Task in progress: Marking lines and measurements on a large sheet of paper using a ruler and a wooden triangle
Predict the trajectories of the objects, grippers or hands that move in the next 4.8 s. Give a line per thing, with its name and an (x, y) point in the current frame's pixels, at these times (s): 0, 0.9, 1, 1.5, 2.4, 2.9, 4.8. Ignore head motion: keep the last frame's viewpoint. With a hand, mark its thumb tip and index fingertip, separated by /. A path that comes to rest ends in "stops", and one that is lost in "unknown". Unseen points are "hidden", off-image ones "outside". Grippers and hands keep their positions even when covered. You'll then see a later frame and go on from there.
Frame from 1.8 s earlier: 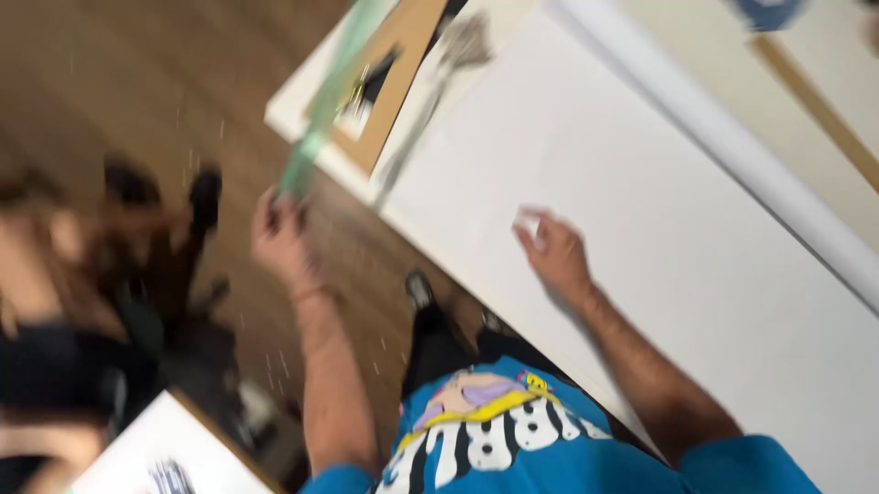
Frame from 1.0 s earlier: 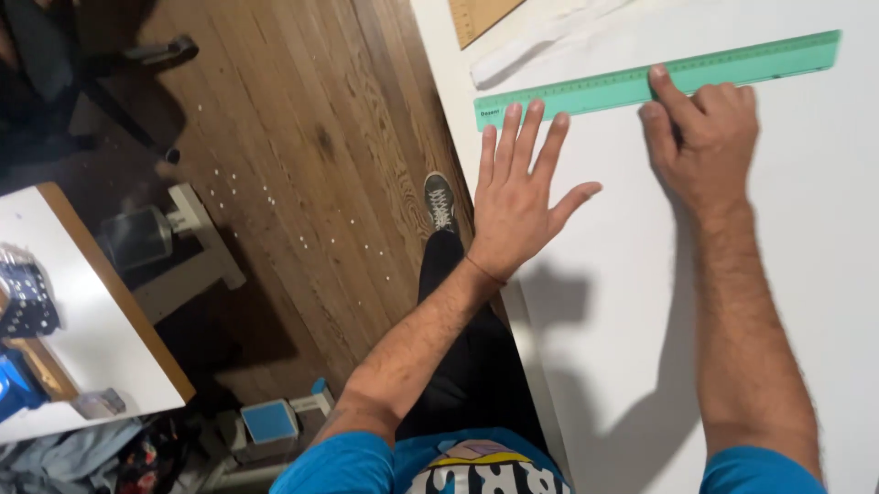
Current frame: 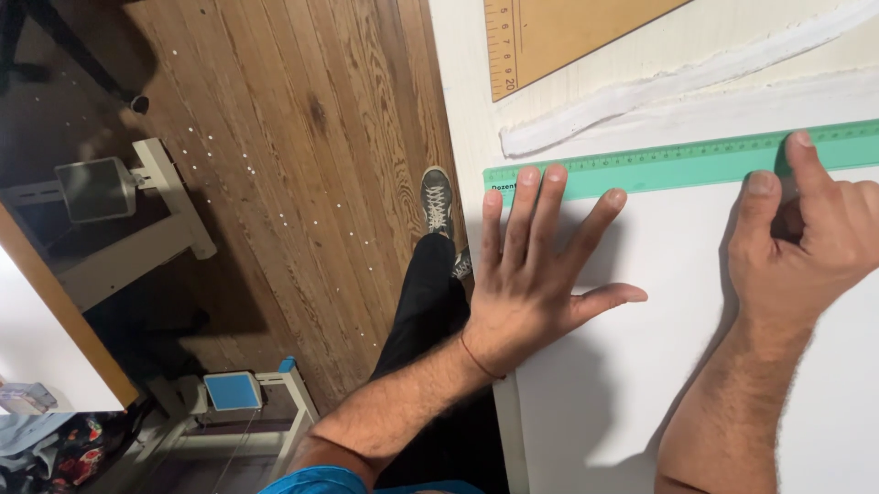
green plastic ruler: (746, 156) (731, 162) (735, 161) (718, 161) (738, 159) (736, 164) (732, 165)
left hand: (651, 297)/(615, 197) (641, 291)/(612, 203) (644, 296)/(619, 203) (651, 291)/(618, 194) (648, 284)/(628, 194) (647, 282)/(626, 197) (639, 281)/(620, 199)
right hand: (775, 169)/(794, 137) (765, 171)/(794, 141) (761, 169)/(792, 143) outside outside outside outside

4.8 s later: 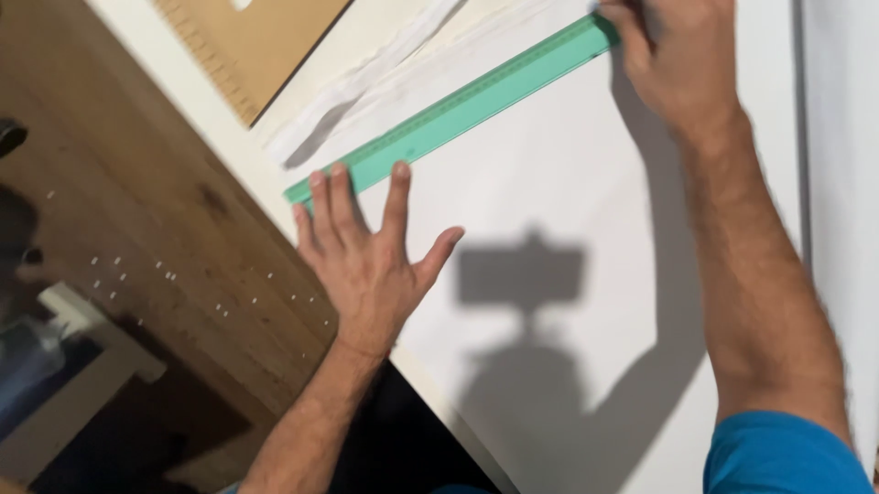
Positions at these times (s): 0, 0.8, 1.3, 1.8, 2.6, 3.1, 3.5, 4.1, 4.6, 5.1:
green plastic ruler: (472, 106) (525, 213) (519, 239) (527, 236) (518, 232) (518, 231) (519, 230) (522, 231) (561, 288) (576, 319)
small blue marking chalk: hidden (647, 187) hidden hidden (635, 144) (630, 143) (630, 139) hidden hidden (677, 309)
left hand: (466, 226)/(397, 166) (511, 311)/(458, 278) (514, 320)/(462, 284) (517, 316)/(464, 281) (513, 312)/(465, 279) (510, 312)/(463, 280) (511, 312)/(463, 280) (511, 316)/(467, 282) (544, 365)/(501, 331) (545, 378)/(521, 363)
right hand: outside/(625, 16) (656, 193)/(650, 181) unknown

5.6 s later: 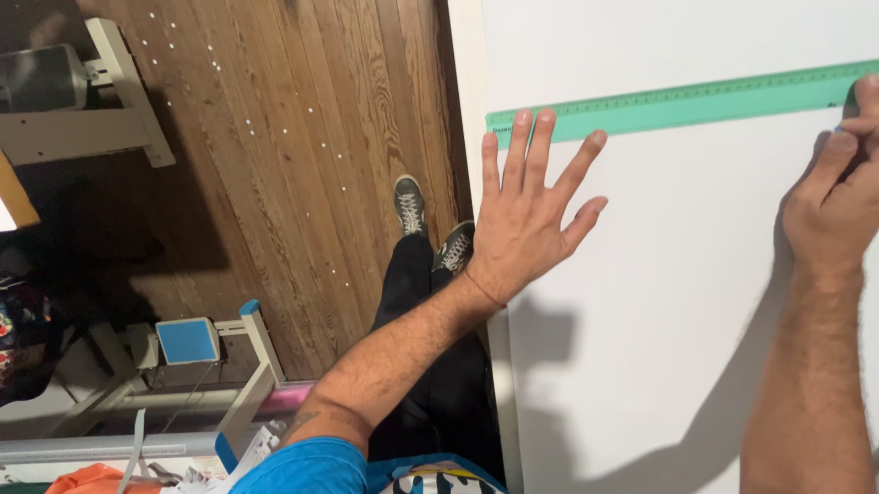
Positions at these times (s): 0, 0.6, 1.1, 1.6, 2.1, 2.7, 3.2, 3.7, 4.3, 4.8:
green plastic ruler: (694, 106) (692, 107) (684, 102) (680, 103) (684, 103) (685, 102) (682, 112) (679, 191) (677, 256) (677, 264)
small blue marking chalk: (839, 129) (836, 131) outside (862, 52) (843, 61) (850, 44) (833, 124) (818, 200) (806, 269) (808, 251)
left hand: (606, 196)/(599, 135) (603, 198)/(595, 138) (598, 196)/(594, 134) (602, 196)/(595, 133) (604, 197)/(597, 132) (604, 197)/(599, 133) (601, 197)/(598, 134) (613, 279)/(595, 219) (610, 325)/(595, 282) (609, 324)/(595, 282)
right hand: (854, 140)/(841, 130) (855, 141)/(841, 131) outside outside (876, 48)/(864, 56) outside/(868, 45) (875, 95)/(871, 86) (838, 207)/(831, 201) (819, 281)/(813, 266) unknown

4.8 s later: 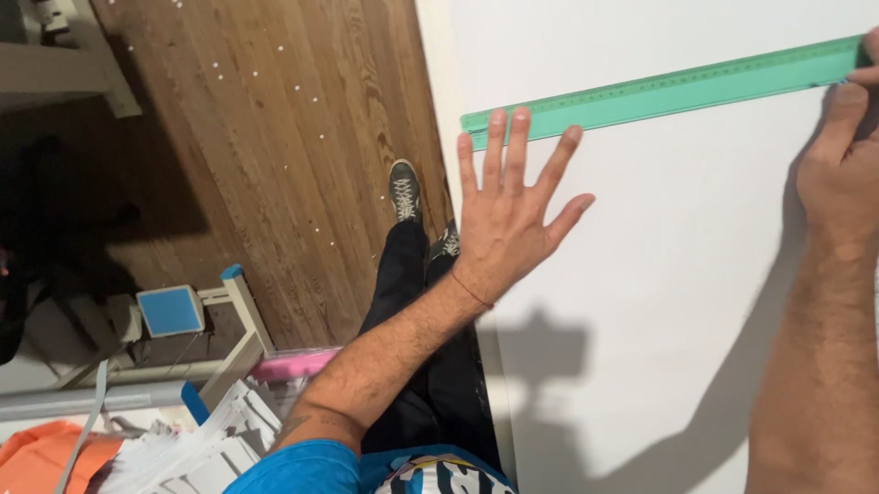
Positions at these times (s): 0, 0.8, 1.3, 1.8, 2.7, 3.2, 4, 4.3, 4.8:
green plastic ruler: (673, 93) (655, 95) (654, 97) (655, 96) (669, 233) (664, 250) (659, 256) (647, 257) (653, 262)
small blue marking chalk: (836, 67) (838, 36) (834, 23) (822, 111) (801, 255) (799, 273) hidden hidden (795, 213)
left hand: (596, 195)/(574, 131) (587, 192)/(570, 127) (588, 193)/(571, 129) (587, 191)/(571, 128) (601, 302)/(581, 257) (600, 312)/(583, 276) (593, 315)/(578, 279) (588, 322)/(580, 284) (592, 323)/(583, 284)

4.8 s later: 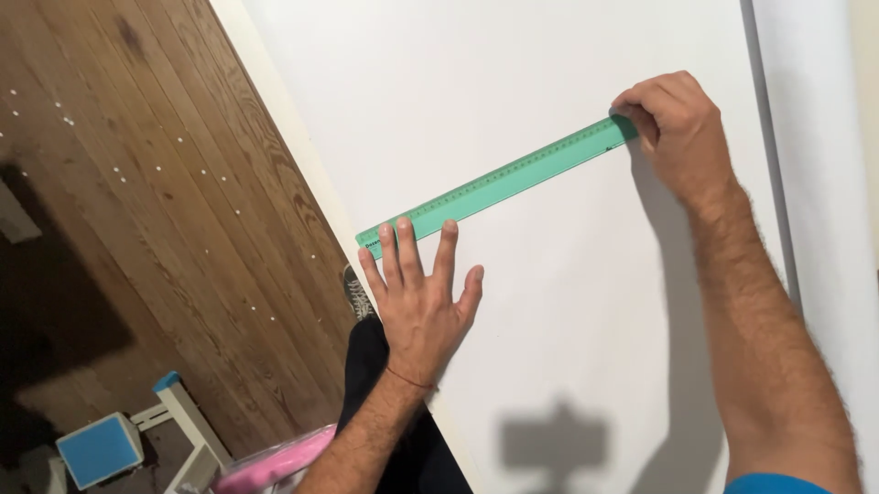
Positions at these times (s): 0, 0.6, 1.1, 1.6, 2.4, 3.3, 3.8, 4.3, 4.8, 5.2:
green plastic ruler: (504, 182) (500, 180) (502, 182) (530, 215) (545, 268) (535, 274) (533, 279) (533, 279) (533, 275) (536, 282)
small blue marking chalk: (613, 111) (602, 112) (601, 104) hidden hidden hidden (643, 201) (631, 208) (631, 203) hidden
left hand: (478, 265)/(448, 222) (476, 263)/(446, 221) (476, 264)/(447, 222) (505, 300)/(465, 255) (515, 350)/(484, 315) stops
right hand: (632, 103)/(620, 108) (628, 101)/(614, 110) (636, 96)/(616, 106) (645, 192)/(636, 187) (660, 251)/(649, 247) (663, 224)/(658, 219) (661, 194)/(650, 198) (646, 198)/(640, 204) (653, 196)/(640, 203) (654, 203)/(644, 209)

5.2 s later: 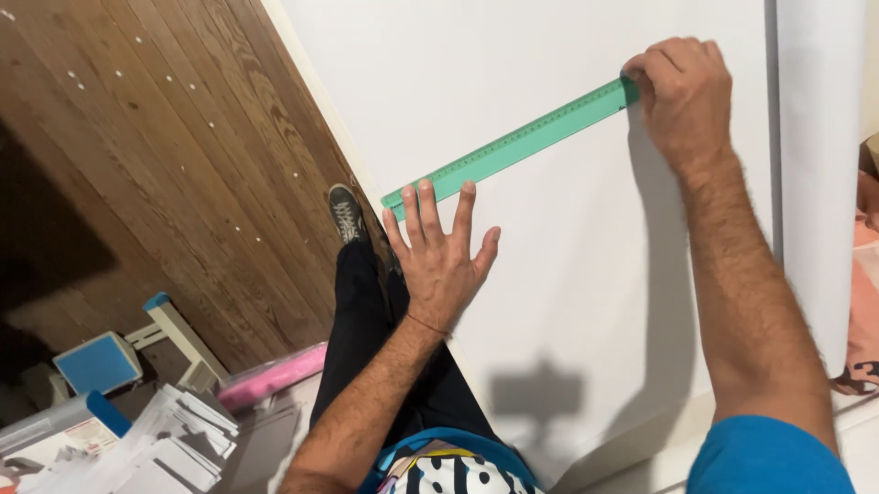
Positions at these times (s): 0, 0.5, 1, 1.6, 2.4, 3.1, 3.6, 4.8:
green plastic ruler: (521, 143) (543, 175) (565, 225) (563, 227) (551, 236) stops
left hand: (498, 223)/(469, 182) (512, 274)/(479, 224) (530, 315)/(501, 269) stops
right hand: (647, 63)/(636, 69) (646, 172)/(637, 164) (655, 232)/(647, 227) (652, 229)/(646, 225) (666, 168)/(663, 168) (644, 167)/(642, 170) (649, 168)/(642, 169) (654, 174)/(647, 177)

